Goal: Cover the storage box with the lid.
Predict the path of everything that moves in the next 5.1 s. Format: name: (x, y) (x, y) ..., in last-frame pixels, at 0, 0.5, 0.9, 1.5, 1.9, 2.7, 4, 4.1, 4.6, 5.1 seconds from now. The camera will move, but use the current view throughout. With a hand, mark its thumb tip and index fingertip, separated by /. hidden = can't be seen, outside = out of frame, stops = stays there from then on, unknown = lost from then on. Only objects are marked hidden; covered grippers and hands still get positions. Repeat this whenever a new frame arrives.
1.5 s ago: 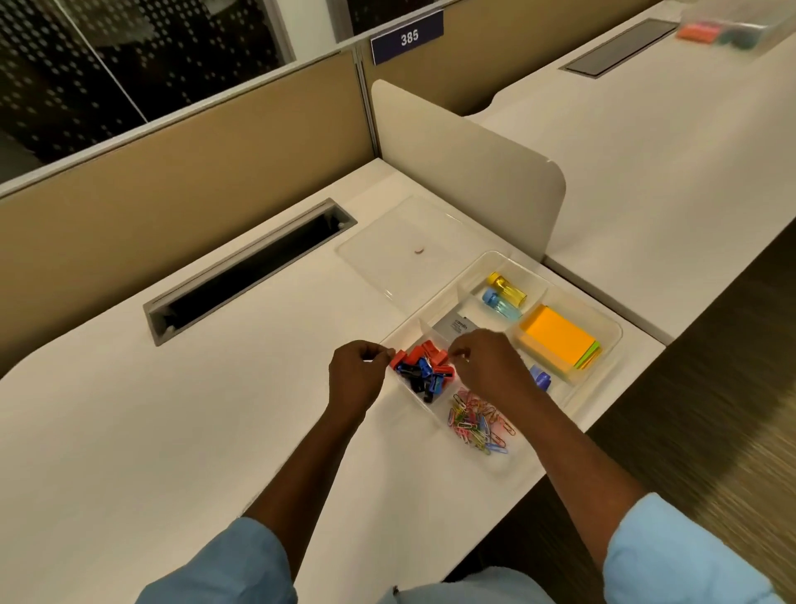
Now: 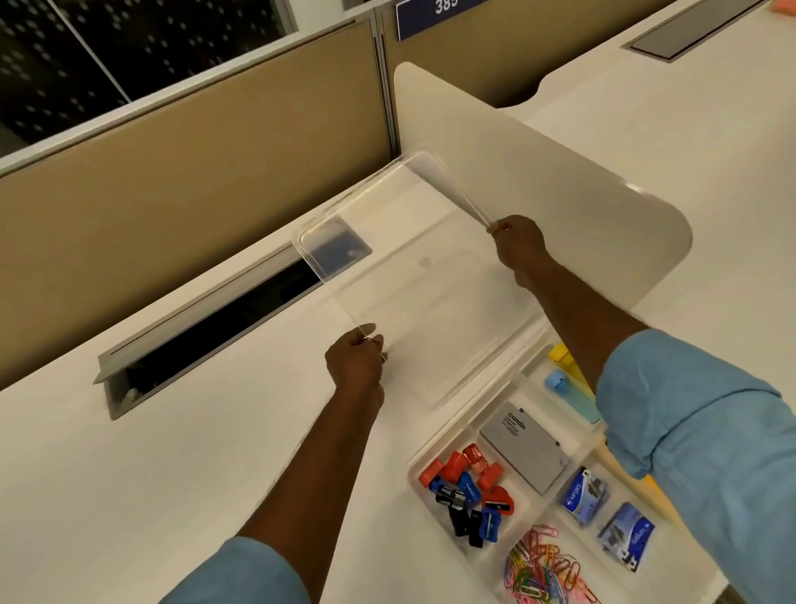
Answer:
clear plastic lid with red sticker: (425, 263) (472, 219) (604, 449) (609, 504) (582, 502) (575, 426) (568, 472) stops
left hand: (377, 341)/(374, 326) (349, 344)/(338, 324) (417, 488)/(422, 462) (520, 577)/(466, 554) (504, 567)/(474, 578) (452, 503)/(463, 508) (468, 543)/(437, 516) (469, 543)/(435, 508) (467, 544)/(452, 546) (464, 537)/(450, 539)
right hand: (499, 227)/(491, 229) (556, 194)/(542, 190) (682, 304)/(640, 280) (644, 392)/(635, 371) (620, 404)/(624, 388) (666, 449)/(676, 428) (685, 395)/(671, 388) (683, 396)/(670, 388) (674, 396)/(657, 383) (675, 404)/(666, 382)

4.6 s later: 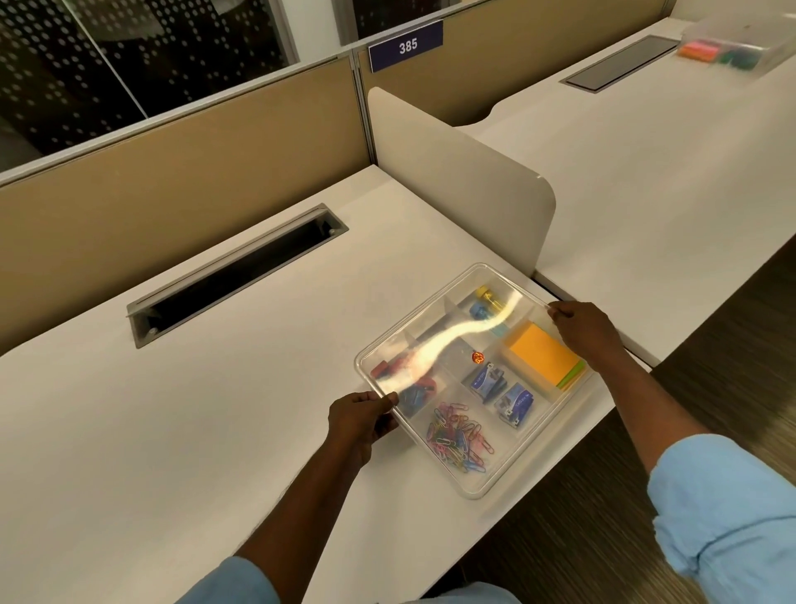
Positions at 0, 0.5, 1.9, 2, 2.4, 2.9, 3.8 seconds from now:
left hand: (397, 403)/(387, 405) (396, 399)/(386, 401) (472, 489)/(462, 469) (473, 491)/(464, 468) (474, 488)/(456, 464) (356, 345)/(346, 337) (363, 352)/(366, 358)
right hand: (553, 310)/(547, 307) (551, 313)/(550, 303) (597, 346)/(594, 345) (597, 345)/(591, 345) (597, 346)/(594, 337) (479, 279)/(487, 253) (462, 279)/(468, 267)

